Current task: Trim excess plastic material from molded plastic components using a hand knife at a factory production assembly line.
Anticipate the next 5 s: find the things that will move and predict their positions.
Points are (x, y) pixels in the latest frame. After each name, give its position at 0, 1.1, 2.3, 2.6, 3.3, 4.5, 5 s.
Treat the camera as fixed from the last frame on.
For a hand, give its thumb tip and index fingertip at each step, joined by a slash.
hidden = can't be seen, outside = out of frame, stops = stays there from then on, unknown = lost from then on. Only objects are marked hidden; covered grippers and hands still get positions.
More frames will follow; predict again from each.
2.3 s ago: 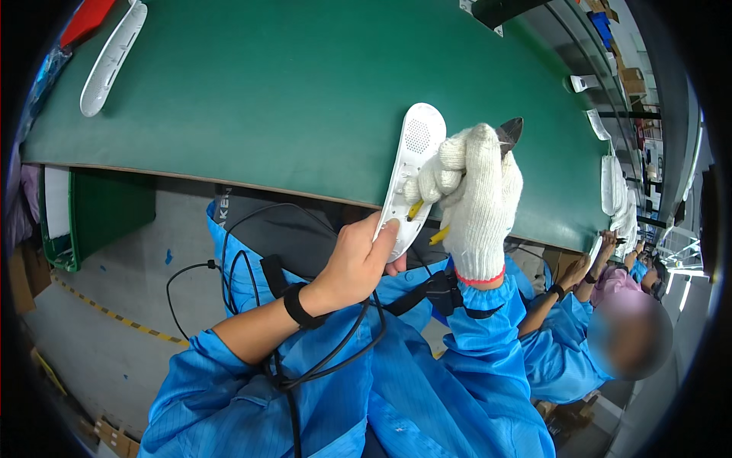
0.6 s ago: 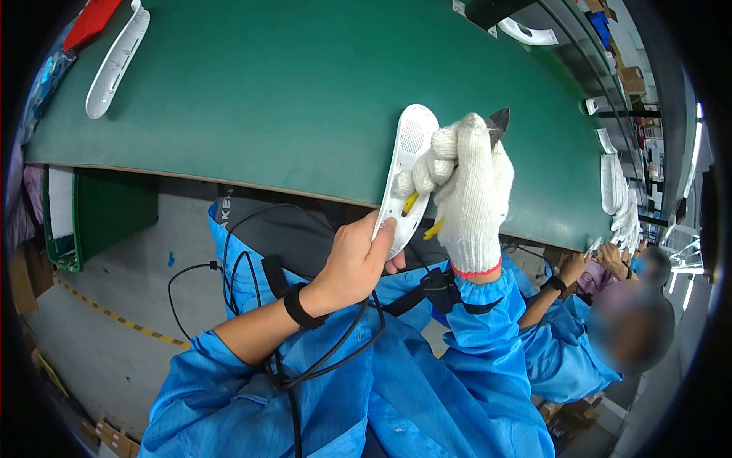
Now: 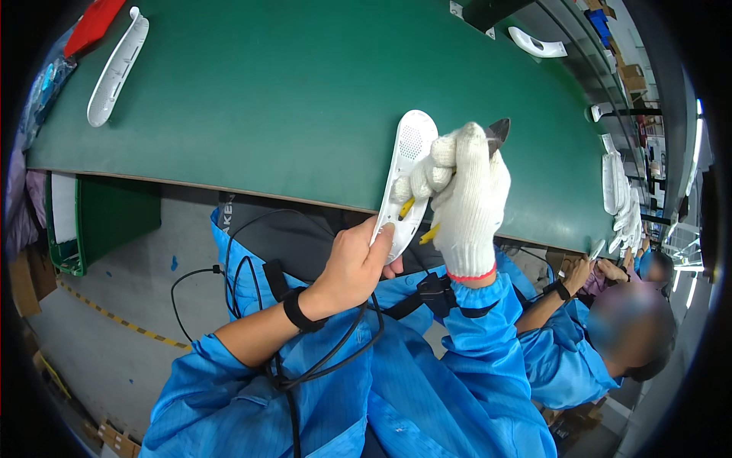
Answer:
yellow-handled cutting pliers: (460, 172) (496, 98) (493, 92) (488, 116) (416, 66) (376, 106) (370, 111)
white curved plastic shell: (405, 184) outside (521, 43) stops
white curved plastic shell: hidden outside outside (337, 155) (352, 154) (356, 193) (350, 198)
left hand: (389, 226)/(399, 241) outside outside (351, 96)/(340, 100) (309, 222)/(314, 201) (331, 172)/(389, 196) (328, 179)/(382, 208)
right hand: (473, 126)/(444, 154) (506, 70)/(491, 75) (506, 70)/(475, 60) (493, 90)/(470, 99) (416, 18)/(387, 44) (378, 62)/(356, 86) (373, 67)/(350, 90)

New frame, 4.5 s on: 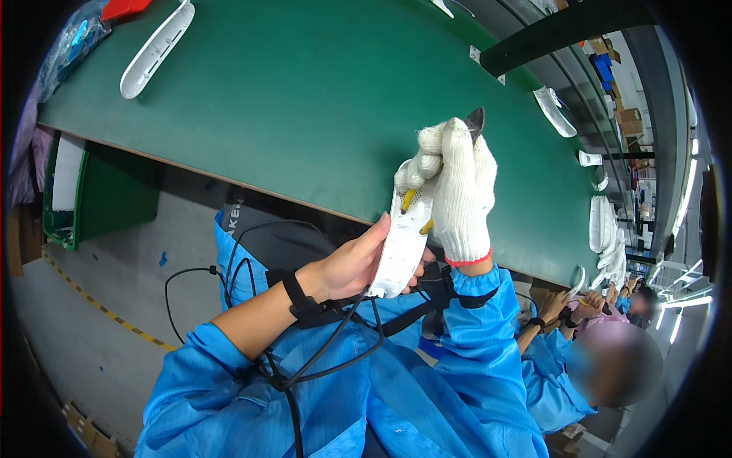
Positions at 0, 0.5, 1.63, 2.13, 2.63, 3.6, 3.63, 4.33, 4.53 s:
yellow-handled cutting pliers: (448, 163) (442, 166) (443, 161) (455, 171) (448, 173) (462, 192) (455, 192) (457, 193) (461, 195)
white curved plastic shell: (404, 231) (397, 236) (401, 243) (400, 235) (397, 236) (408, 209) (409, 209) (412, 209) (415, 212)
left hand: (381, 208)/(427, 236) (378, 214)/(418, 246) (378, 223)/(418, 255) (375, 224)/(415, 252) (373, 224)/(415, 252) (394, 244)/(403, 256) stops
right hand: (459, 124)/(431, 139) (453, 127)/(425, 141) (455, 128)/(425, 144) (467, 132)/(437, 145) (458, 133)/(431, 147) (480, 150)/(451, 164) (478, 150)/(450, 165) (471, 159)/(450, 164) (477, 163)/(452, 167)

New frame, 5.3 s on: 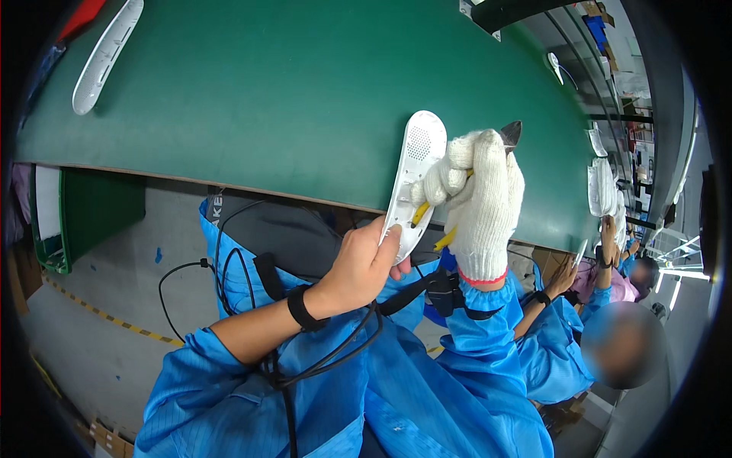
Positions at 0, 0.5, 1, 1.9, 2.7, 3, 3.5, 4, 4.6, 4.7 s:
yellow-handled cutting pliers: (475, 179) (473, 178) (467, 173) (512, 89) (515, 89) (515, 89) (514, 89) (511, 93) (468, 83) (455, 75)
white curved plastic shell: (412, 187) (412, 186) (405, 179) outside outside stops
white curved plastic shell: hidden hidden hidden outside outside outside outside (375, 170) (365, 160) (363, 159)
left hand: (396, 227)/(408, 238) (397, 228)/(407, 238) (392, 222)/(402, 231) outside outside outside unknown
right hand: (490, 135)/(458, 147) (489, 139)/(459, 145) (484, 131)/(453, 146) (525, 62)/(510, 69) (525, 62)/(506, 67) unknown

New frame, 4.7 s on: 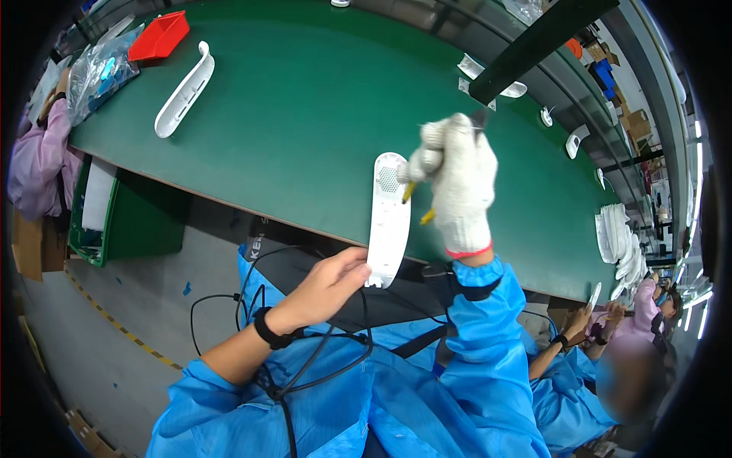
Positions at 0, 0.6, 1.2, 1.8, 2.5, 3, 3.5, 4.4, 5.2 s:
yellow-handled cutting pliers: (448, 160) (428, 201) (424, 201) (429, 191) (431, 193) (433, 195) (435, 197) (449, 208) (449, 205)
white curved plastic shell: (388, 220) (384, 251) (389, 255) (390, 250) (392, 247) (392, 247) (396, 254) (396, 252) (401, 257)
left hand: (368, 268)/(378, 257) (372, 247)/(415, 270) (377, 239)/(420, 279) (379, 240)/(420, 283) (379, 245)/(421, 287) (381, 246)/(421, 286) (384, 249)/(423, 289) (383, 250)/(423, 283) (395, 302)/(410, 288)
right hand: (461, 117)/(432, 137) (431, 164)/(414, 175) (430, 161)/(412, 182) (435, 153)/(416, 175) (439, 154)/(417, 177) unknown

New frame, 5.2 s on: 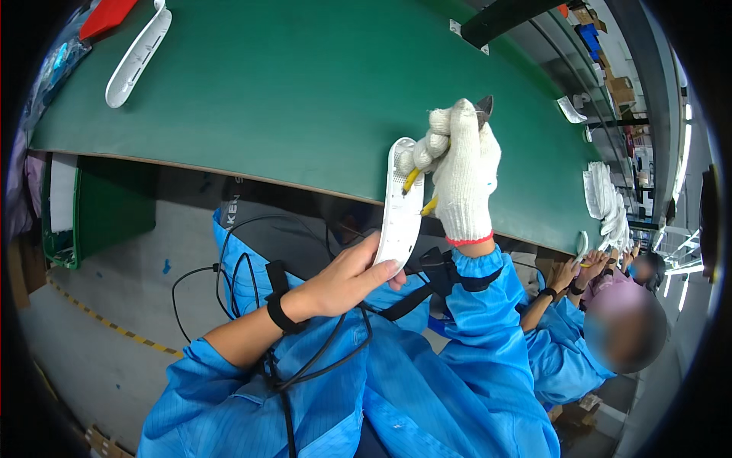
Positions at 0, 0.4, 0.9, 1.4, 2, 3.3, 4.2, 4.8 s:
yellow-handled cutting pliers: (453, 149) (465, 162) (451, 170) (450, 165) (452, 171) (462, 169) (493, 107) (486, 97)
white curved plastic shell: (401, 208) (404, 185) (406, 187) (405, 187) (403, 188) (404, 189) (380, 168) outside
left hand: (394, 259)/(407, 241) (395, 221)/(405, 231) (399, 222)/(408, 235) (398, 220)/(407, 233) (397, 222)/(408, 231) (397, 223)/(406, 239) (366, 209)/(368, 205) outside
right hand: (466, 105)/(440, 121) (481, 120)/(449, 129) (468, 130)/(443, 144) (465, 121)/(441, 139) (466, 132)/(444, 145) (470, 131)/(448, 142) (505, 73)/(490, 84) (492, 69)/(476, 79)

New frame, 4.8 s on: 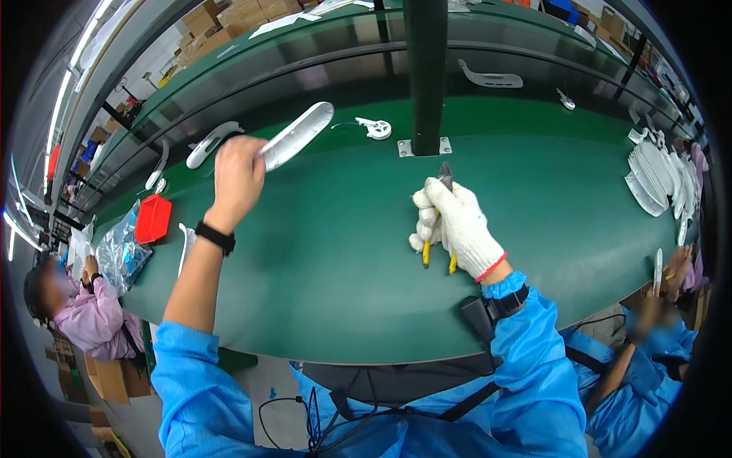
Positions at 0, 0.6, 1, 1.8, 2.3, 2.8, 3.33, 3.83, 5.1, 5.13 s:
yellow-handled cutting pliers: (441, 213) (444, 216) (444, 213) (443, 215) (448, 214) (445, 270) (434, 306) (401, 304) (394, 303) (394, 303)
white curved plastic shell: (294, 137) (366, 126) stops
white curved plastic shell: (212, 140) (212, 140) (233, 131) (253, 128) (319, 264) (391, 356) (398, 352) (393, 356) stops
left hand: (259, 156)/(263, 145) (253, 131)/(250, 136) (255, 130)/(241, 117) (269, 127)/(260, 129) (293, 297)/(288, 256) (380, 363)/(419, 364) (395, 368)/(435, 371) (386, 354)/(432, 360) (388, 347)/(436, 354) (388, 347)/(436, 354)
right hand: (432, 181)/(425, 201) (435, 180)/(429, 199) (438, 183)/(431, 203) (434, 184)/(430, 202) (441, 176)/(430, 199) (436, 250)/(423, 249) (439, 267)/(417, 288) (390, 277)/(385, 287) (383, 265)/(384, 292) (383, 266)/(383, 292)

